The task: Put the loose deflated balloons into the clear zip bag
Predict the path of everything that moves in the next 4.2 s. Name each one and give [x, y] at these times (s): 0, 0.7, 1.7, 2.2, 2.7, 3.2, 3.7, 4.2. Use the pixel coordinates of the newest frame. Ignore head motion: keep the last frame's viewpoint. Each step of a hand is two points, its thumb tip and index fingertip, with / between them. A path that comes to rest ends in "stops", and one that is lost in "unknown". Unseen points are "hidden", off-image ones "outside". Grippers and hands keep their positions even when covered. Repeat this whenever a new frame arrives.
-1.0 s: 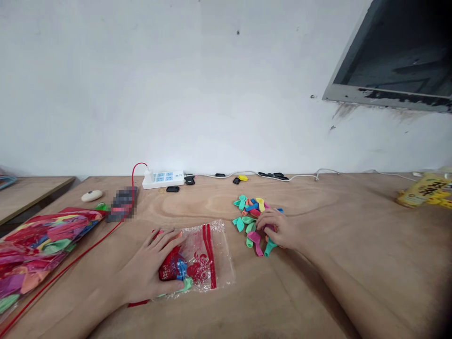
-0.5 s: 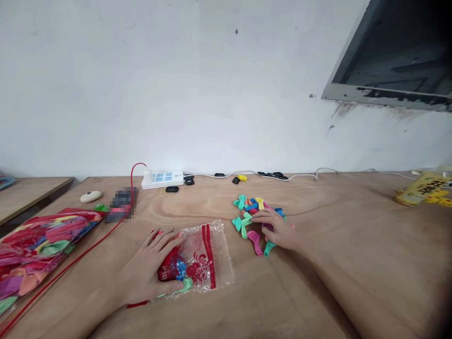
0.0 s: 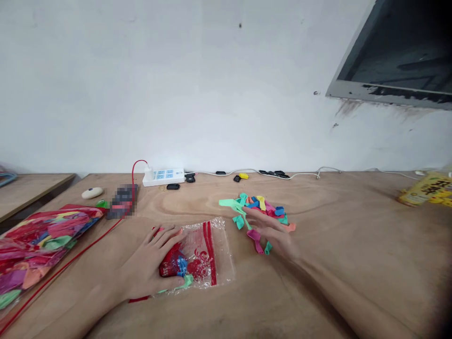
light green balloon: [230, 204] [184, 238] stops
dark blue balloon: hidden hidden hidden hidden hidden hidden [250, 209] [242, 215]
right hand: [255, 229]/[243, 211] [197, 260]/[183, 247] [222, 250]/[209, 241] [249, 213]/[244, 209] [253, 209]/[247, 202] [249, 211]/[246, 196] [255, 208]/[250, 206] [251, 219]/[243, 217]

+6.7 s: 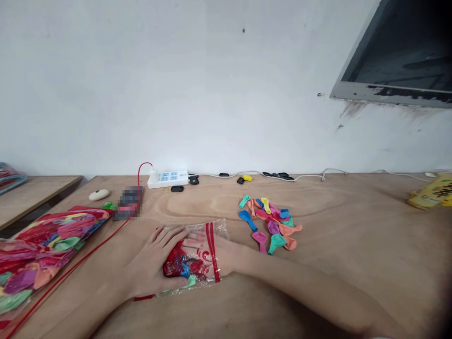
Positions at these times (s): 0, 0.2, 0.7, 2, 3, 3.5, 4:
pink balloon: [260, 239] [260, 239] [260, 241] [275, 230] [268, 230] [266, 232] [256, 207]

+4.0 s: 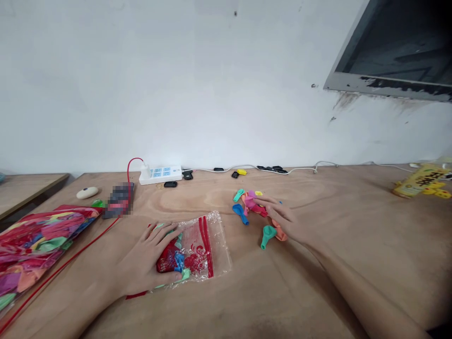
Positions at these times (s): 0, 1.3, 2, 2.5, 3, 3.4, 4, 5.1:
pink balloon: [249, 201] hidden [180, 237] stops
light blue balloon: [277, 206] [277, 206] [276, 207] [278, 203] [258, 207] [246, 204] [235, 216] [213, 236]
dark blue balloon: [239, 212] [239, 212] [239, 212] [239, 212] [239, 212] [239, 212] [238, 210] [216, 245]
right hand: [265, 209]/[250, 205] [182, 260]/[168, 246] [280, 207]/[273, 210] [285, 201]/[274, 199] [266, 208]/[255, 196] [249, 219]/[243, 199] [244, 217]/[238, 209] [226, 246]/[212, 232]

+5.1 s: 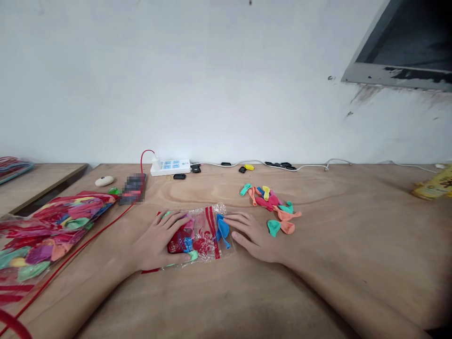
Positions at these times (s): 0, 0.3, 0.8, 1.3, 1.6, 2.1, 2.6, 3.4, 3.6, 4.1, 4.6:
light blue balloon: [221, 224] [219, 222] [193, 230] stops
dark blue balloon: [223, 233] [220, 234] [188, 244] stops
peach balloon: [252, 195] [252, 195] [252, 195] [252, 195] [252, 195] [252, 195] [252, 195] [252, 195] [252, 195] [243, 195] [243, 212]
right hand: [232, 234]/[219, 221] [231, 238]/[221, 231] [199, 242]/[184, 233] [180, 240]/[176, 233] [211, 239]/[197, 226] [232, 241]/[219, 227] [236, 230]/[225, 224] [255, 206]/[250, 198] [251, 205]/[250, 200] [251, 202]/[243, 196] [252, 208]/[251, 213]

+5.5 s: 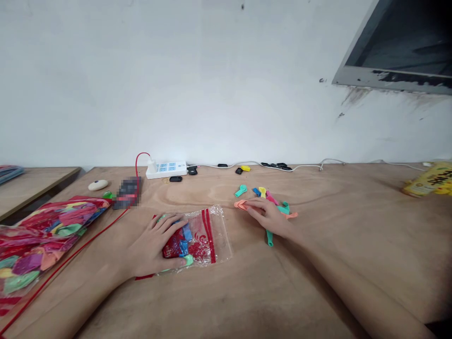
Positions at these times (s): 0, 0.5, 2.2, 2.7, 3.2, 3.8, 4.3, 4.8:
peach balloon: [240, 204] [215, 229] hidden hidden hidden [185, 228] stops
right hand: [248, 207]/[241, 205] [223, 235]/[215, 239] unknown

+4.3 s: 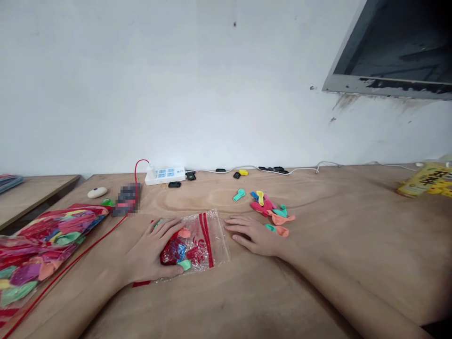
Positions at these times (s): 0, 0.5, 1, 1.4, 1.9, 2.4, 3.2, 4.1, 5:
red balloon: [257, 207] [257, 207] [257, 207] [257, 207] [258, 205] [259, 197] [249, 228] [245, 230] [205, 231]
right hand: [235, 237]/[223, 229] [234, 237]/[224, 228] [246, 219]/[239, 217] [264, 212]/[261, 212] [263, 208]/[260, 207] [267, 197]/[261, 198] [258, 211]/[251, 211] [249, 240]/[252, 247] [213, 240]/[203, 237]

